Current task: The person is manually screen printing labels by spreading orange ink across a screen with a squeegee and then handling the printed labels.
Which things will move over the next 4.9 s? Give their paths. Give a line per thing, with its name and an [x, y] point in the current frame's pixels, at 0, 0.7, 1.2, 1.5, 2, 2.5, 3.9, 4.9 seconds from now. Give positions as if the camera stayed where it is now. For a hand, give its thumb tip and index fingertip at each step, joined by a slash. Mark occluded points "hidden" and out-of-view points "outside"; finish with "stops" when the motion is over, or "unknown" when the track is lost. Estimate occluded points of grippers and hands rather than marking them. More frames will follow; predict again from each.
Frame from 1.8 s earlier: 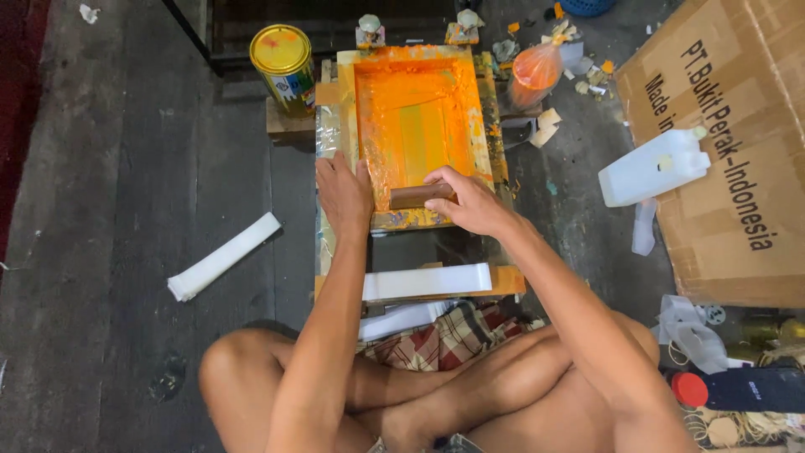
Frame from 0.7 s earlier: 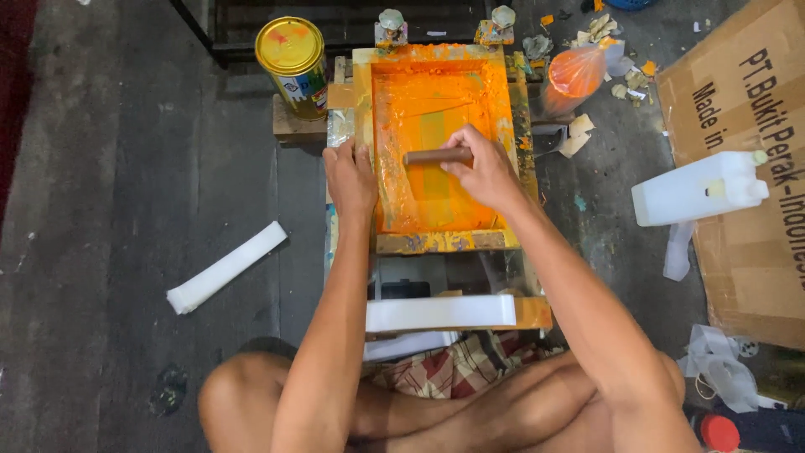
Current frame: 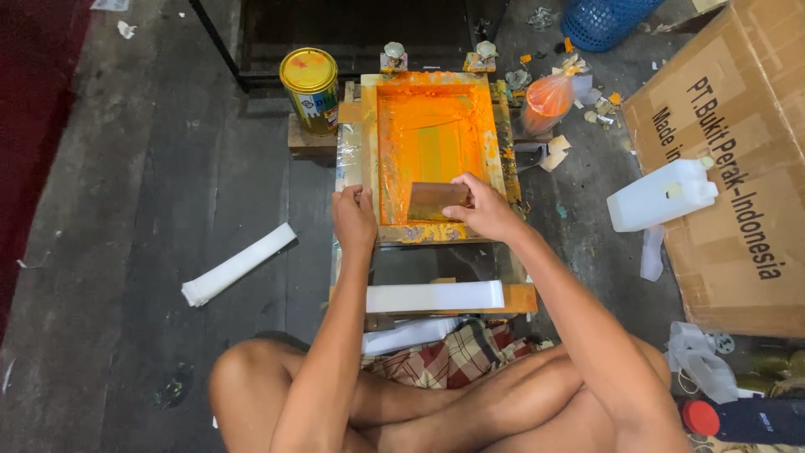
wooden-handled squeegee: [438, 201] [436, 142] [440, 204] [439, 205] [434, 171] [436, 162] [436, 147] [434, 192]
left hand: [367, 191]/[363, 191] [370, 145]/[362, 148] [372, 168]/[361, 163] [371, 181]/[362, 175] [366, 150]/[361, 148] [346, 143]/[348, 135] [375, 160]/[361, 156] [372, 167]/[363, 160]
right hand: [449, 213]/[452, 192] [444, 154]/[447, 138] [449, 214]/[450, 195] [447, 217]/[449, 193] [444, 182]/[446, 162] [439, 170]/[441, 154] [444, 157]/[448, 142] [446, 201]/[446, 175]

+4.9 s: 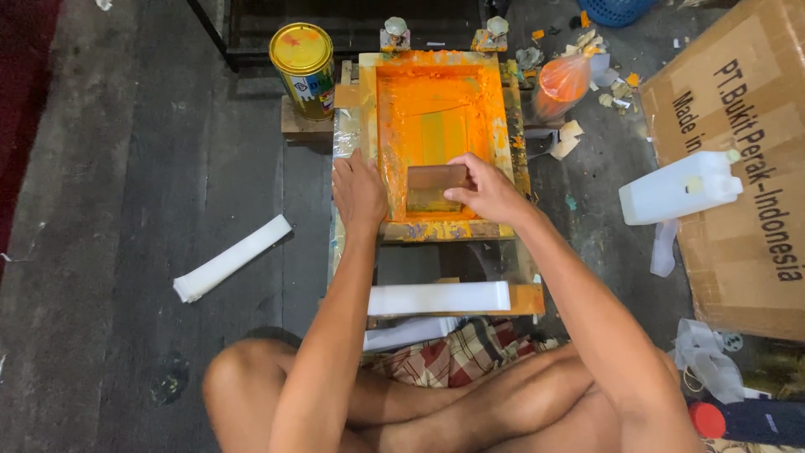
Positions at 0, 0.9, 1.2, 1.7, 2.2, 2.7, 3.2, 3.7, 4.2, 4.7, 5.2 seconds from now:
wooden-handled squeegee: [436, 186] [447, 186] [451, 210] [439, 162] [444, 159] [452, 213] [443, 167] [447, 153] [452, 216] [441, 164] [445, 154]
left hand: [370, 159]/[360, 151] [372, 149]/[365, 153] [383, 168]/[364, 167] [374, 150]/[363, 148] [370, 144]/[365, 145] [374, 164]/[364, 160] [371, 151]/[368, 149] [370, 143]/[366, 142] [373, 170]/[364, 167] [364, 147]/[365, 147] [364, 140]/[364, 143]
right hand: [449, 197]/[449, 168] [448, 200]/[454, 183] [456, 217]/[457, 196] [452, 178]/[454, 147] [448, 173]/[457, 159] [461, 219]/[465, 197] [454, 180]/[451, 151] [450, 168]/[452, 150] [462, 219]/[460, 199] [455, 178]/[454, 147] [450, 167]/[453, 152]

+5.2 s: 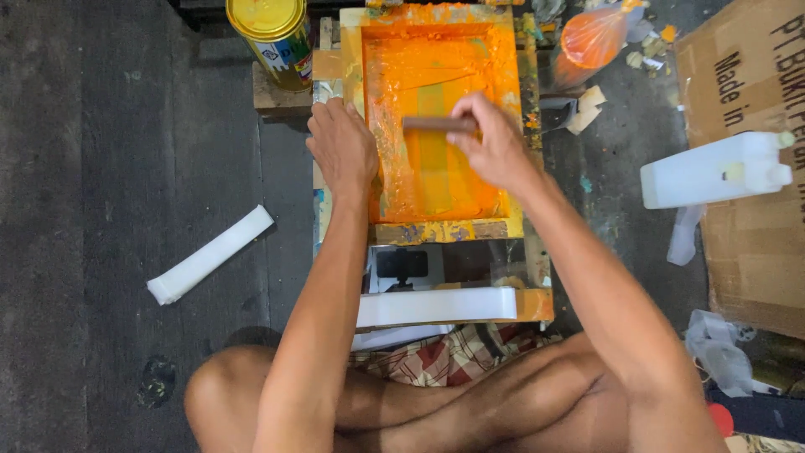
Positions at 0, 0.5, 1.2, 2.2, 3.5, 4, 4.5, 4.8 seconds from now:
wooden-handled squeegee: [439, 126] [445, 198] [516, 157] stops
wooden printing screen with orange ink: [431, 121] [427, 112] [436, 112] [456, 64] [434, 105] stops
translucent white label strip: hidden hidden hidden [443, 179] [246, 251] [140, 283] [182, 251] [204, 245]
left hand: [345, 102]/[346, 105] [355, 143]/[347, 144] [361, 202]/[359, 191] [376, 148]/[340, 120] [228, 257]/[270, 260] [106, 293]/[145, 303] [115, 296]/[123, 300] [150, 289]/[150, 293]
right hand: [447, 134]/[450, 116] [464, 209]/[465, 191] [521, 182]/[546, 161] [456, 262]/[449, 243] [250, 267]/[232, 251] [141, 273]/[84, 251] [230, 222]/[222, 206] [246, 211]/[236, 194]

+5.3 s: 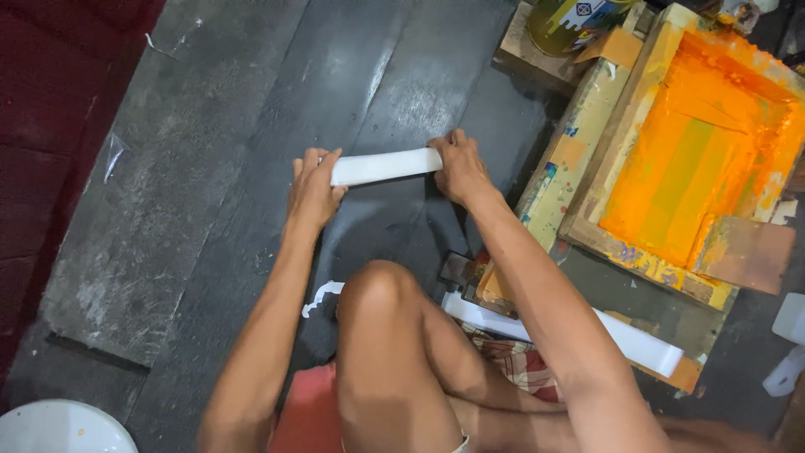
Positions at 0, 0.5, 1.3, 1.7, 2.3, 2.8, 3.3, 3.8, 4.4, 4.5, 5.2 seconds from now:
wooden printing screen with orange ink: [696, 154] [696, 154] [696, 154] [696, 154] [696, 154] [696, 154] [696, 154] [696, 154] [696, 154] [696, 154] [759, 152]
translucent white label strip: hidden hidden hidden hidden hidden [666, 383] [685, 397] [678, 366] [667, 350] [677, 335] [712, 269]
stack of white label strips: [619, 336] [619, 336] [619, 336] [619, 336] [628, 351] [609, 351] stops
left hand: [345, 193]/[339, 153] [337, 205]/[313, 162] [335, 296]/[318, 297] [528, 315]/[515, 297] [593, 333]/[603, 319] [640, 362]/[644, 361] [696, 413]/[697, 400] [616, 323]/[620, 319] [591, 255]/[587, 237] [615, 255]/[607, 232] [754, 217]/[720, 192]
right hand: [444, 174]/[431, 144] [440, 181]/[432, 140] [407, 303]/[388, 270] [545, 350]/[539, 321] [659, 374]/[681, 353] [694, 402]/[701, 386] [717, 417]/[706, 396] [759, 415]/[752, 399] [739, 413]/[722, 388] [731, 397]/[715, 371] [680, 330]/[678, 308]

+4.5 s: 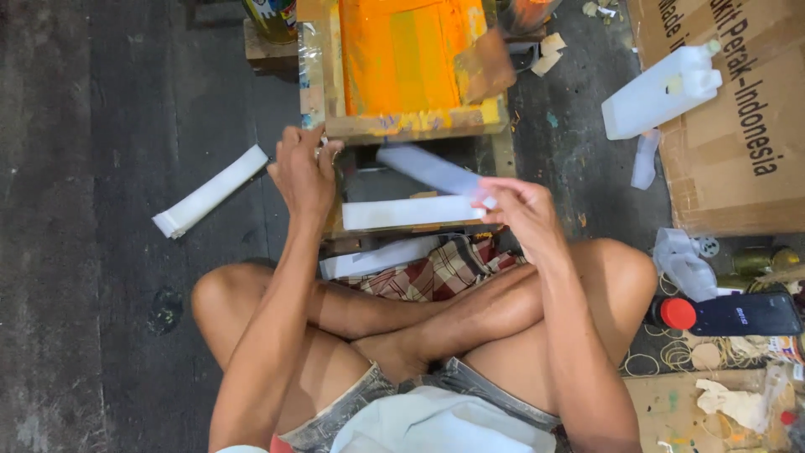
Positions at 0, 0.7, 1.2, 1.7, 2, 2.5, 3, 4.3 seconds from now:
wooden printing screen with orange ink: [409, 53] [411, 6] outside outside outside stops
translucent white label strip: [434, 171] [414, 107] [415, 113] [407, 107] stops
left hand: [340, 142]/[328, 130] [312, 50]/[298, 49] stops
right hand: [494, 189]/[481, 179] [431, 166]/[424, 151] [428, 180]/[423, 170] [413, 184]/[410, 155] [416, 185]/[409, 151] [420, 186]/[409, 157] [422, 186]/[413, 163] [422, 188]/[413, 164]

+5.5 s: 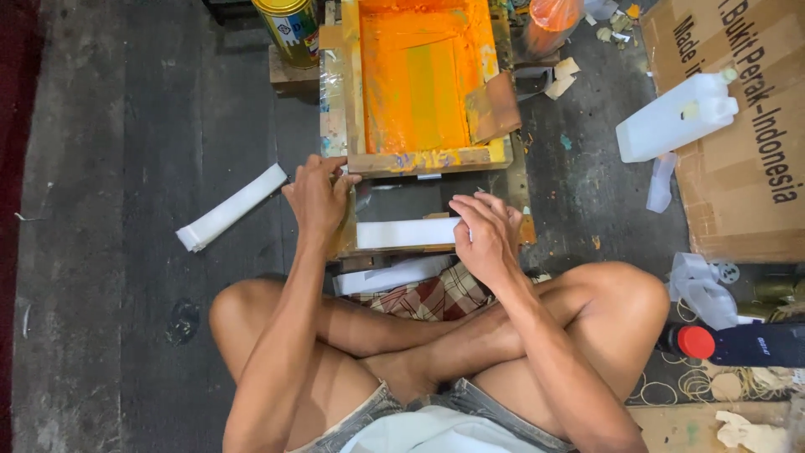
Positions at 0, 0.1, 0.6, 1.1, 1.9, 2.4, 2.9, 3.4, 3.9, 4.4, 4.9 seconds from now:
wooden printing screen with orange ink: [421, 78] [420, 82] [425, 94] stops
stack of white label strips: [421, 233] [421, 233] [425, 238] [433, 236] [431, 214] [435, 213] [431, 225] [430, 235] [429, 235] [431, 235] [437, 233]
left hand: [356, 176]/[345, 161] [355, 180]/[346, 165] [389, 215]/[375, 192] [386, 243]/[397, 220] [382, 222]/[384, 214] [379, 225]/[381, 214] [377, 233]/[383, 227] [385, 249]/[388, 225] [376, 245]/[358, 212] [377, 255]/[363, 218] [390, 253]/[395, 220]
right hand: [464, 221]/[448, 204] [465, 222]/[450, 204] [466, 239]/[459, 212] [480, 246]/[463, 223] [487, 224]/[484, 203] [497, 221]/[496, 208] [494, 228]/[484, 225] [485, 248]/[482, 230] [499, 230]/[502, 216] [510, 232]/[504, 219] [493, 246]/[482, 216]

